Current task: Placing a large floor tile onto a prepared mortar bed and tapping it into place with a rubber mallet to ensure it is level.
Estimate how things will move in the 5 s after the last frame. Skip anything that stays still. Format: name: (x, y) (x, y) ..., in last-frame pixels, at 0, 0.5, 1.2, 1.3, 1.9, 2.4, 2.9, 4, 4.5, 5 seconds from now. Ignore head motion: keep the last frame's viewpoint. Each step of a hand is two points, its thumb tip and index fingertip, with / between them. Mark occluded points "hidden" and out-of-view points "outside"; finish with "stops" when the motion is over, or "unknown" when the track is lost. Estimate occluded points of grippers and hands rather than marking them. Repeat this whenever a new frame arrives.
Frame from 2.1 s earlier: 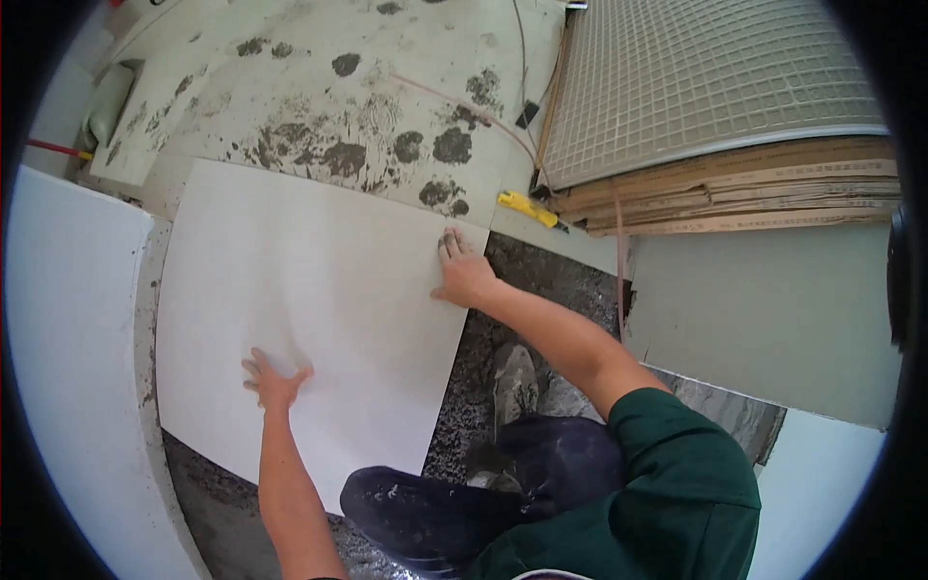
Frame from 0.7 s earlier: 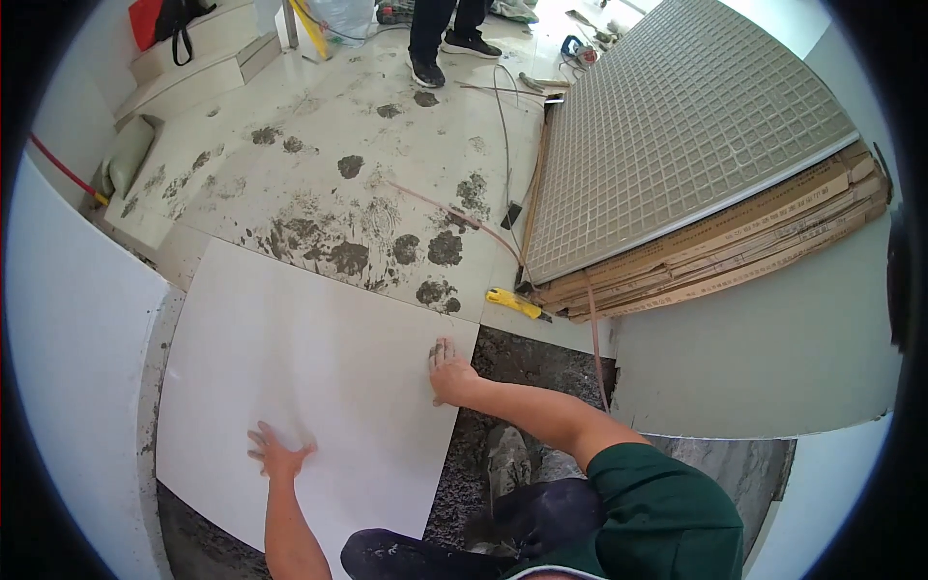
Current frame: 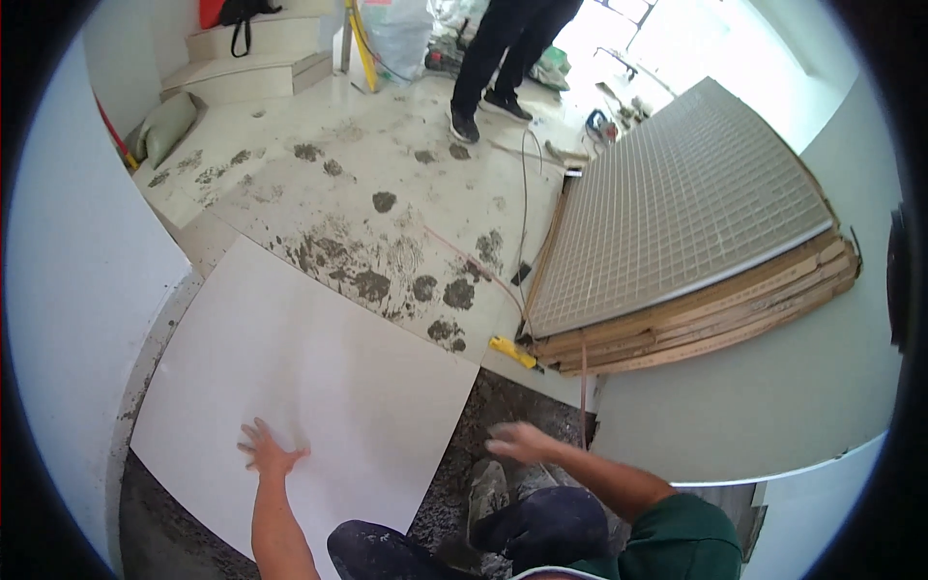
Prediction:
right hand: (485, 450)/(491, 440) (548, 484)/(537, 490) (581, 437)/(569, 432) (580, 432)/(565, 427) (504, 524)/(496, 500) (500, 532)/(479, 509) (508, 552)/(493, 524) (507, 572)/(495, 538) (503, 575)/(487, 538) (499, 574)/(484, 539)

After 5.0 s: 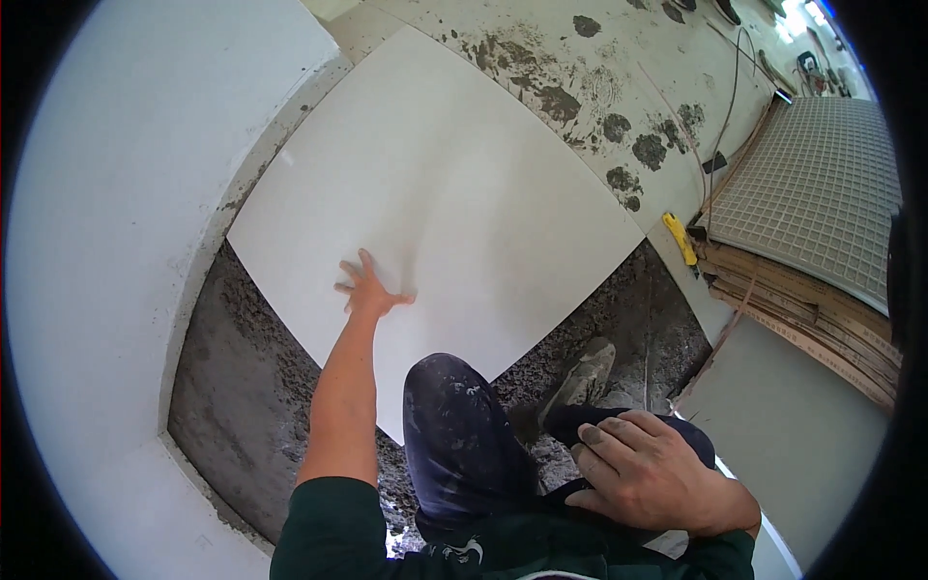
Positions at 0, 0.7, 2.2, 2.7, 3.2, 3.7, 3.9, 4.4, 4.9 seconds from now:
left hand: (411, 302)/(359, 251) (412, 302)/(360, 250) (398, 199)/(349, 190) (388, 141)/(365, 124) (413, 61)/(397, 46) (372, 116)/(349, 99) (372, 116)/(348, 99) (356, 140)/(329, 129) (342, 191)/(310, 189)
right hand: (572, 502)/(582, 454) (574, 500)/(585, 453) (395, 111)/(407, 77) (395, 117)/(408, 84) (398, 126)/(411, 93) (397, 121)/(409, 89) stops

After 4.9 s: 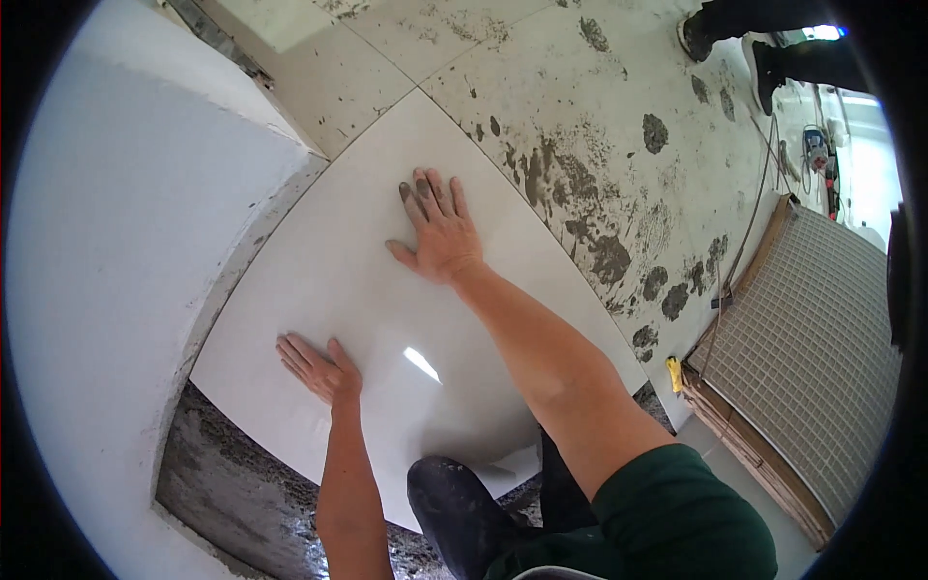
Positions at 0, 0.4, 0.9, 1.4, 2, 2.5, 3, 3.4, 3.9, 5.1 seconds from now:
left hand: (331, 338)/(287, 335) (339, 329)/(293, 324) (348, 323)/(300, 317) (355, 321)/(305, 311) (335, 333)/(289, 326) (313, 319)/(273, 315) (292, 300)/(265, 283) (408, 414)/(356, 374) (409, 415)/(361, 376) (419, 419)/(369, 375)

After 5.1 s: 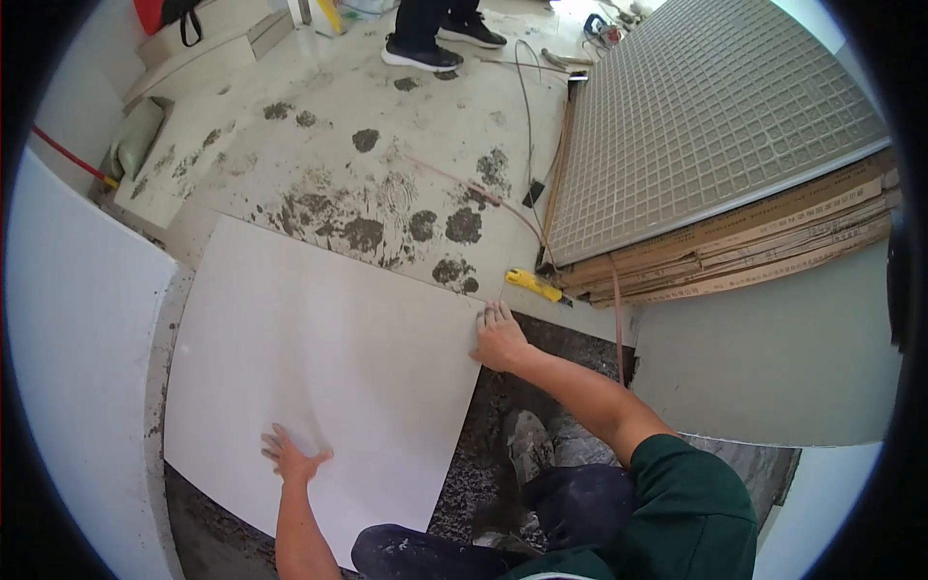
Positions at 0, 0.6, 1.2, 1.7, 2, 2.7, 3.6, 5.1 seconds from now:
left hand: (330, 462)/(269, 428) (333, 453)/(276, 418) (330, 467)/(265, 431) (332, 463)/(268, 427) (332, 462)/(268, 426) (326, 352)/(272, 347) unknown
right hand: (470, 353)/(482, 312) (648, 53)/(644, 41) (649, 35)/(648, 21) (655, 34)/(658, 37) (654, 38)/(656, 40) (639, 19)/(641, 9) (604, 10)/outside (608, 7)/outside

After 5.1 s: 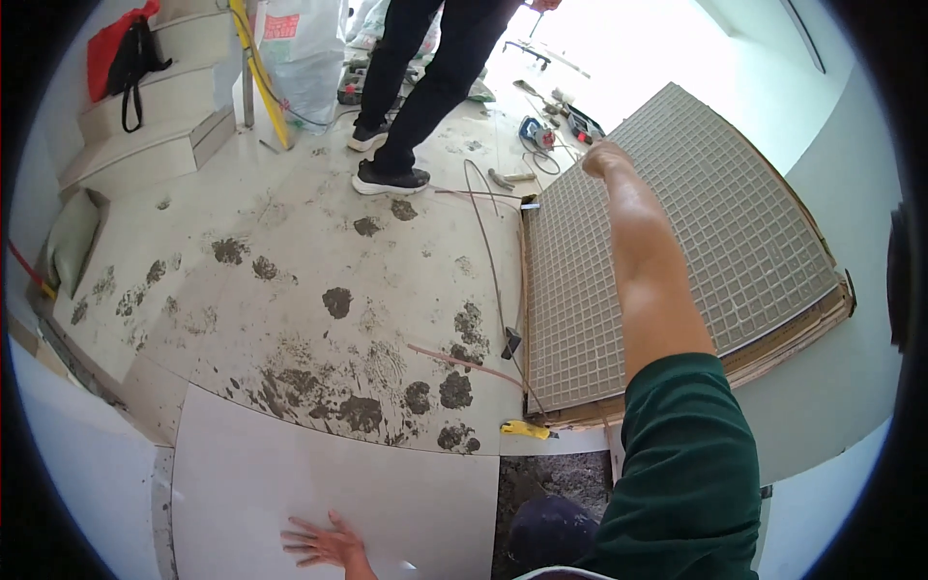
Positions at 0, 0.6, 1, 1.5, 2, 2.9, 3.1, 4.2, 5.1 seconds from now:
right hand: (600, 162)/(597, 134) (596, 150)/(605, 133) (600, 162)/(600, 133) (600, 154)/(601, 132) (600, 153)/(602, 127) (585, 157)/(584, 148) (542, 205)/(549, 190) unknown

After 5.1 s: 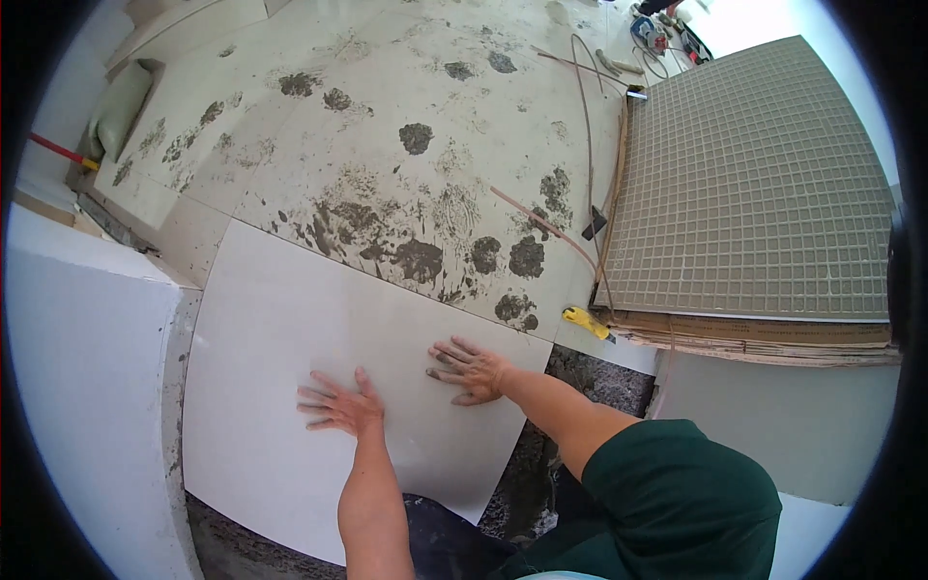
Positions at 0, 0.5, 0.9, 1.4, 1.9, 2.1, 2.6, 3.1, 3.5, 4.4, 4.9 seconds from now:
rubber mallet with wooden handle: hidden hidden hidden hidden hidden hidden hidden outside outside (214, 317) (214, 303)
right hand: (456, 401)/(428, 369) (456, 400)/(428, 370) (444, 468)/(430, 461) outside (450, 303)/(425, 269) (522, 94)/(517, 74) outside outside outside (240, 342)/(246, 335) (244, 329)/(245, 313)

